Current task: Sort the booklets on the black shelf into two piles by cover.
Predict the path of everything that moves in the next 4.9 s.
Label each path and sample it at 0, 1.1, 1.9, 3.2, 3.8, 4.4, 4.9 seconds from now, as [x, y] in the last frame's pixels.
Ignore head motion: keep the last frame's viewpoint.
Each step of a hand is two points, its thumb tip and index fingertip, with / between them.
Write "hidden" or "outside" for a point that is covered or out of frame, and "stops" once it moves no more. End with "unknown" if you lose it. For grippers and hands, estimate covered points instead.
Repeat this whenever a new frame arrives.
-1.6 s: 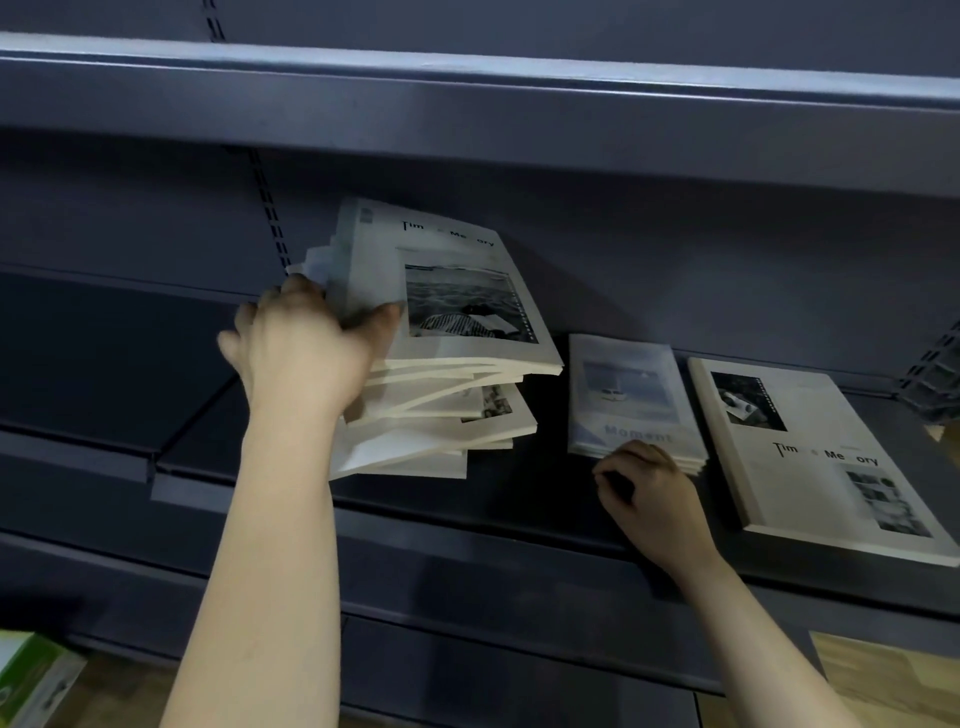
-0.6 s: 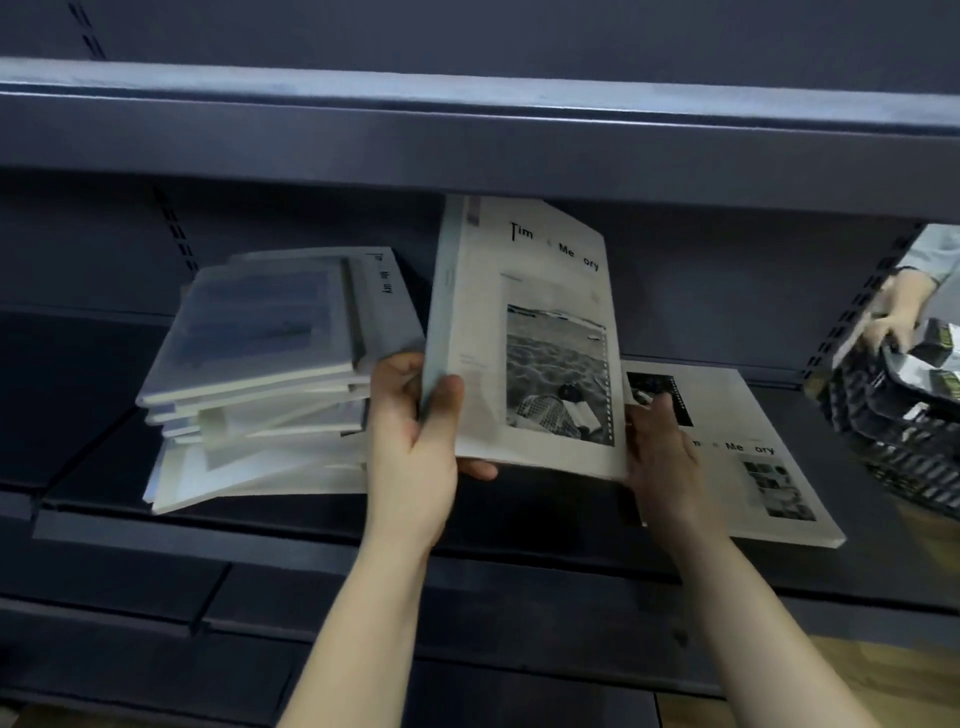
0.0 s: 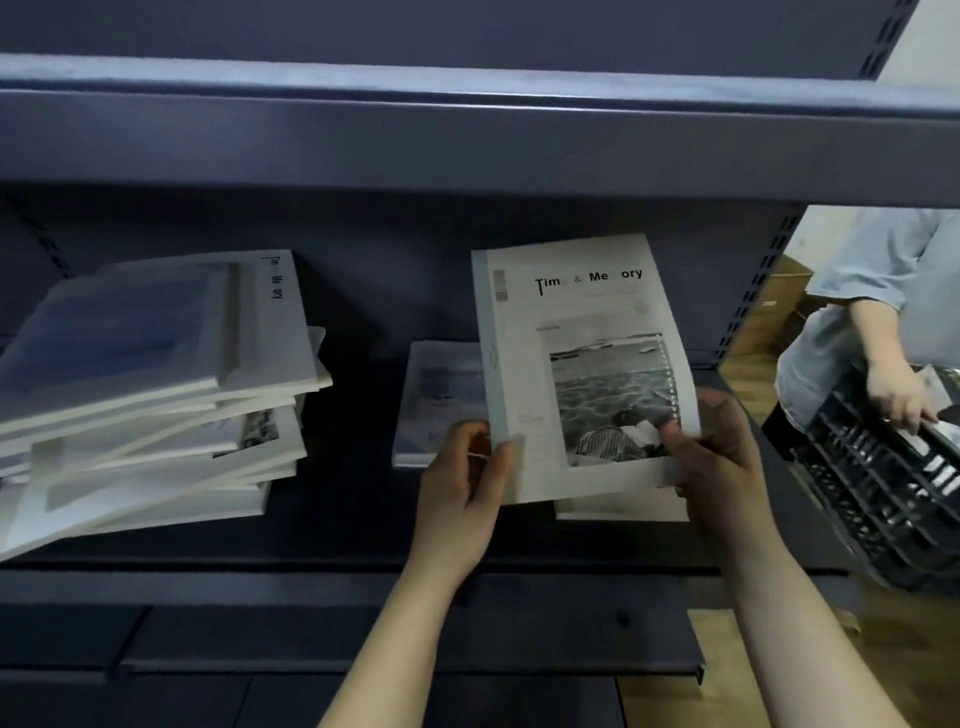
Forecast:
white Time & Memory booklet with sea photo: [582, 368] [619, 428] [624, 428] stops
small blue Weather booklet with lighthouse: [117, 338] [117, 338] [117, 338] [117, 338] [133, 333] [201, 301] [427, 359]
left hand: [510, 445]/[506, 436] [500, 486]/[499, 479] [497, 488]/[498, 482] [188, 356]/[216, 321] [84, 343]/[37, 428] [53, 330]/[58, 305] [336, 401]/[338, 374]
right hand: [667, 432]/[672, 407] [691, 469]/[713, 462] [642, 511]/[669, 458] [427, 504]/[419, 495] [413, 504]/[406, 494] [413, 491]/[398, 480] [524, 388]/[492, 399]

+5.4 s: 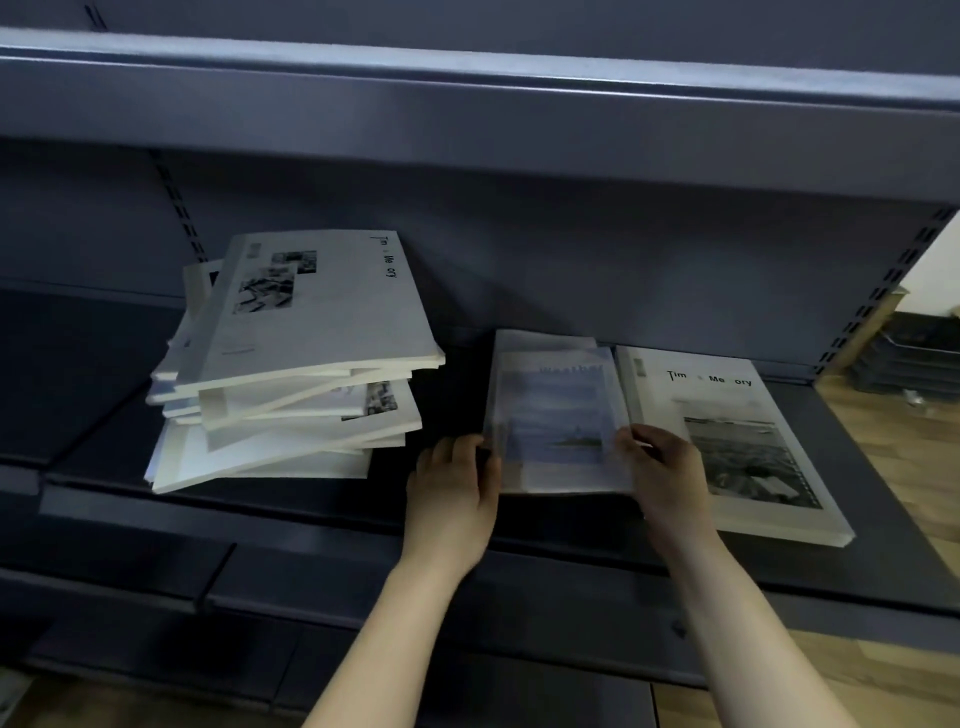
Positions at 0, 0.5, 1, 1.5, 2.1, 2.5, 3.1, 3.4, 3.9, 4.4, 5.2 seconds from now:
small blue Weather booklet with lighthouse: [557, 419] [553, 421] [545, 386] stops
white Time & Memory booklet with collage and vertical title: [312, 305] [312, 305] [312, 305] [312, 305] [312, 305] [312, 305] [315, 301] [319, 300] [323, 292] [392, 296] [707, 413]
left hand: [490, 454]/[479, 437] [465, 456]/[462, 454] [465, 459]/[460, 459] [464, 458]/[461, 460] [494, 452]/[496, 436] [379, 348]/[387, 322] [304, 323]/[221, 303] [315, 325]/[221, 299] [287, 306]/[206, 300] [290, 310]/[285, 288] [606, 448]/[597, 454]
right hand: [618, 435]/[606, 448] [561, 497]/[586, 436] [548, 445]/[558, 409] [544, 442]/[556, 404] [549, 482]/[549, 469] [541, 496]/[538, 481] [546, 493]/[540, 482] [546, 494]/[539, 483] [546, 491]/[539, 480] [556, 468]/[542, 456] [794, 470]/[778, 456]

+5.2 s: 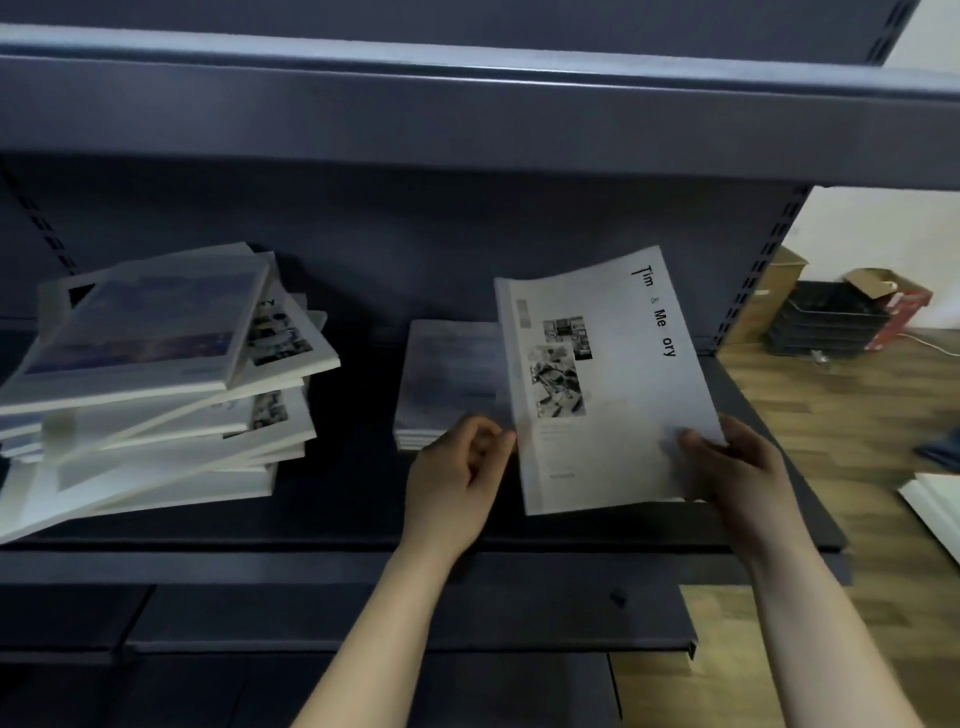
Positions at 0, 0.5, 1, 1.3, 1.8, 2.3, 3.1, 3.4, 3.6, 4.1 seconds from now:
white Time & Memory booklet with collage and vertical title: [607, 390] [631, 420] [635, 423] [637, 418] [627, 410] stops
small purple booklet with sunset cover: [142, 327] [142, 327] [142, 327] [142, 327] [142, 327] [142, 327] [142, 327] [142, 327] [142, 327] [162, 322]
left hand: [509, 435]/[503, 442] [519, 467]/[509, 470] [513, 473]/[507, 475] [510, 472]/[507, 476] [509, 471]/[507, 475] [511, 475]/[508, 477] [396, 407]/[399, 383] [207, 350]/[221, 335] [106, 355]/[100, 343] [138, 344]/[74, 382]
right hand: [683, 436]/[669, 425] [706, 461]/[712, 450] [666, 529]/[680, 453] [669, 515]/[682, 443] [662, 502]/[677, 428] [659, 500]/[677, 432] [473, 490]/[460, 473] [409, 507]/[402, 494] [401, 497]/[401, 494] [405, 498]/[401, 494]

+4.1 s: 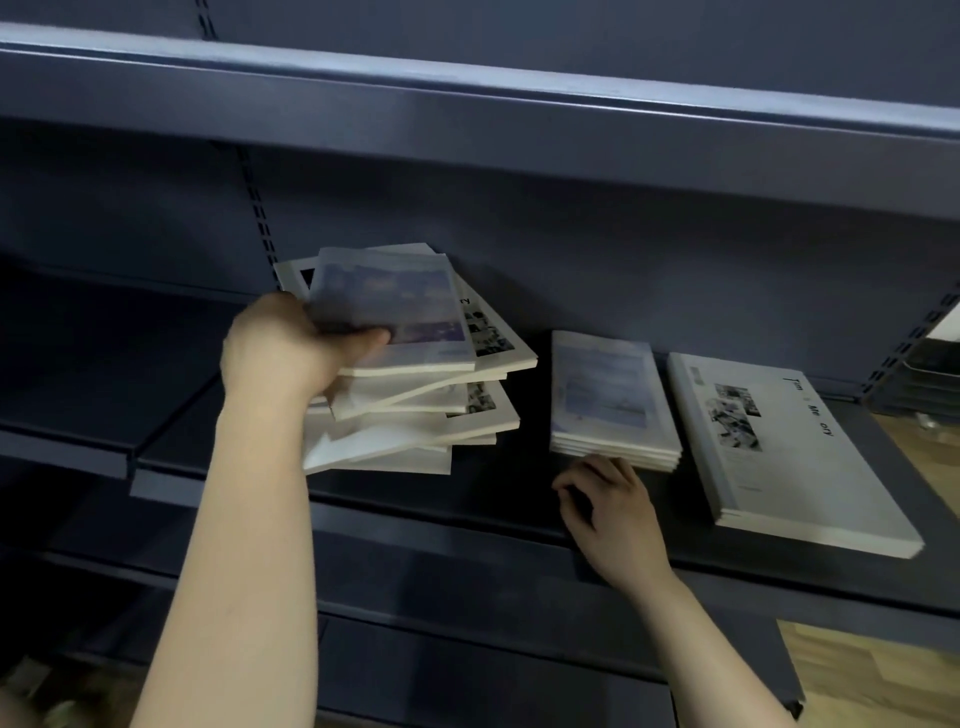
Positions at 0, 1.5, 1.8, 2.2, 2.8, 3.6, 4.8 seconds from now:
small purple booklet with sunset cover: [387, 309] [631, 426] [633, 425] [629, 415] [618, 386] [619, 377] [619, 377]
white Time & Memory booklet with two corner photos: [489, 329] [489, 329] [489, 329] [489, 329] [489, 329] [489, 329] [403, 316]
left hand: [387, 326]/[327, 352] [556, 447]/[551, 449] [536, 459]/[537, 461] [541, 465]/[534, 452] [540, 465]/[533, 450] [567, 477]/[575, 459] [431, 340]/[321, 315]
right hand: [565, 499]/[560, 494] [680, 447]/[685, 440] [625, 491]/[648, 448] [616, 489]/[639, 437] [602, 450]/[622, 412] [602, 457]/[611, 456] [596, 489]/[593, 485]

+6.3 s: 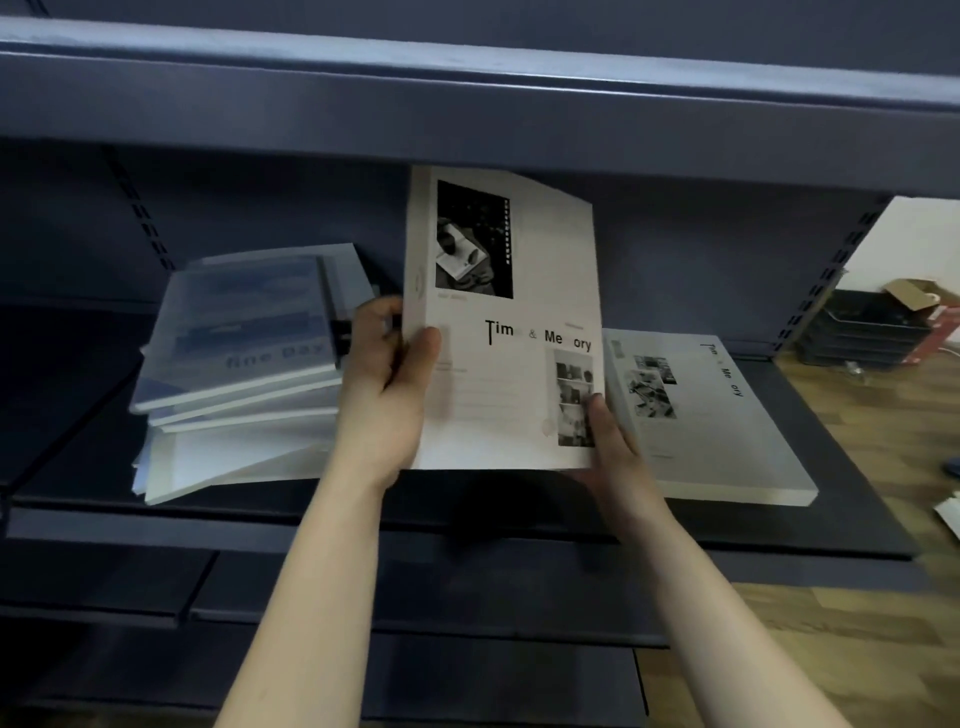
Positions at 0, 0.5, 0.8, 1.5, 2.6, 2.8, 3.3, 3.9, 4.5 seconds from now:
white Time & Memory booklet with two corner photos: [502, 323] [624, 348] [699, 373] [692, 408] stops
left hand: [430, 328]/[421, 306] [564, 371]/[546, 334] [570, 420]/[569, 425] [578, 458]/[579, 462] [572, 465]/[577, 462] [571, 465]/[578, 458] [563, 437]/[567, 424] [377, 358]/[376, 353] [213, 350]/[160, 366]
right hand: [587, 397]/[558, 401] [686, 414]/[677, 397] [769, 418]/[760, 411] [756, 437]/[801, 430] [733, 491]/[753, 428] [731, 491]/[750, 439] [715, 447]/[708, 440] [513, 473]/[506, 461] [495, 489]/[491, 483]

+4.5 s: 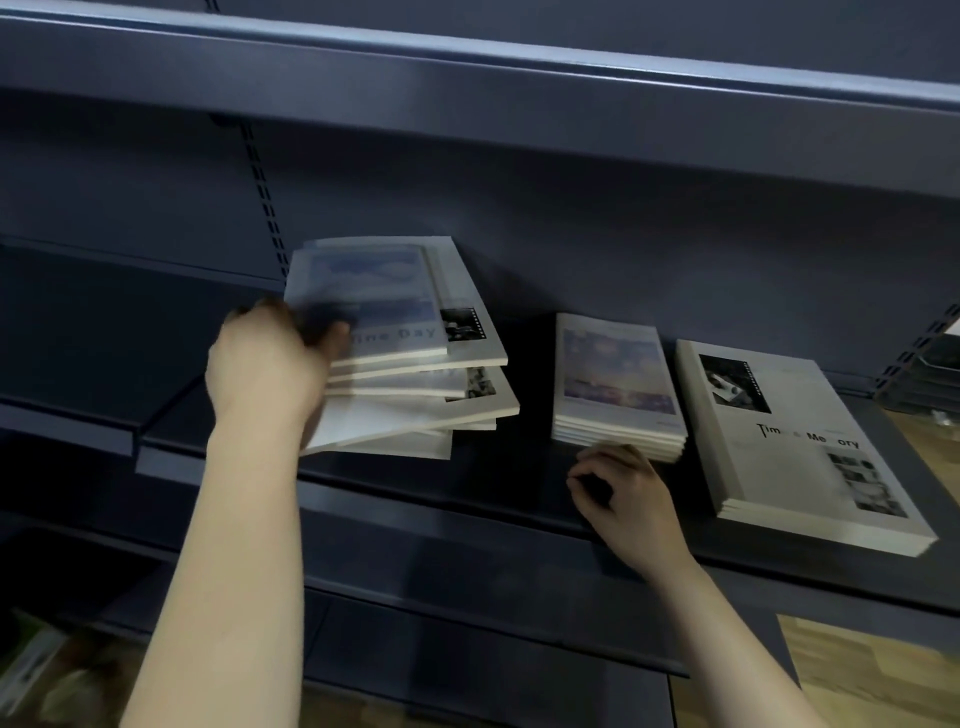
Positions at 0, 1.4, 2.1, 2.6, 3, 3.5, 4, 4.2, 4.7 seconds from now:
small blue Fine Day booklet with clouds: [367, 305] [653, 359] [635, 398] [615, 367] stops
left hand: [340, 323]/[290, 333] [587, 379]/[590, 372] [544, 439]/[545, 441] [542, 452]/[541, 450] [546, 448]/[542, 451] [542, 455]/[542, 457] [573, 455]/[567, 457] [610, 433]/[601, 416] [411, 332]/[414, 321]
right hand: [574, 490]/[572, 484] [721, 406]/[707, 395] [646, 463]/[667, 423] [621, 430]/[637, 404] [618, 426]/[634, 401] [632, 430]/[648, 408] [636, 436]/[650, 416] [644, 449]/[650, 421] [566, 480]/[561, 470]

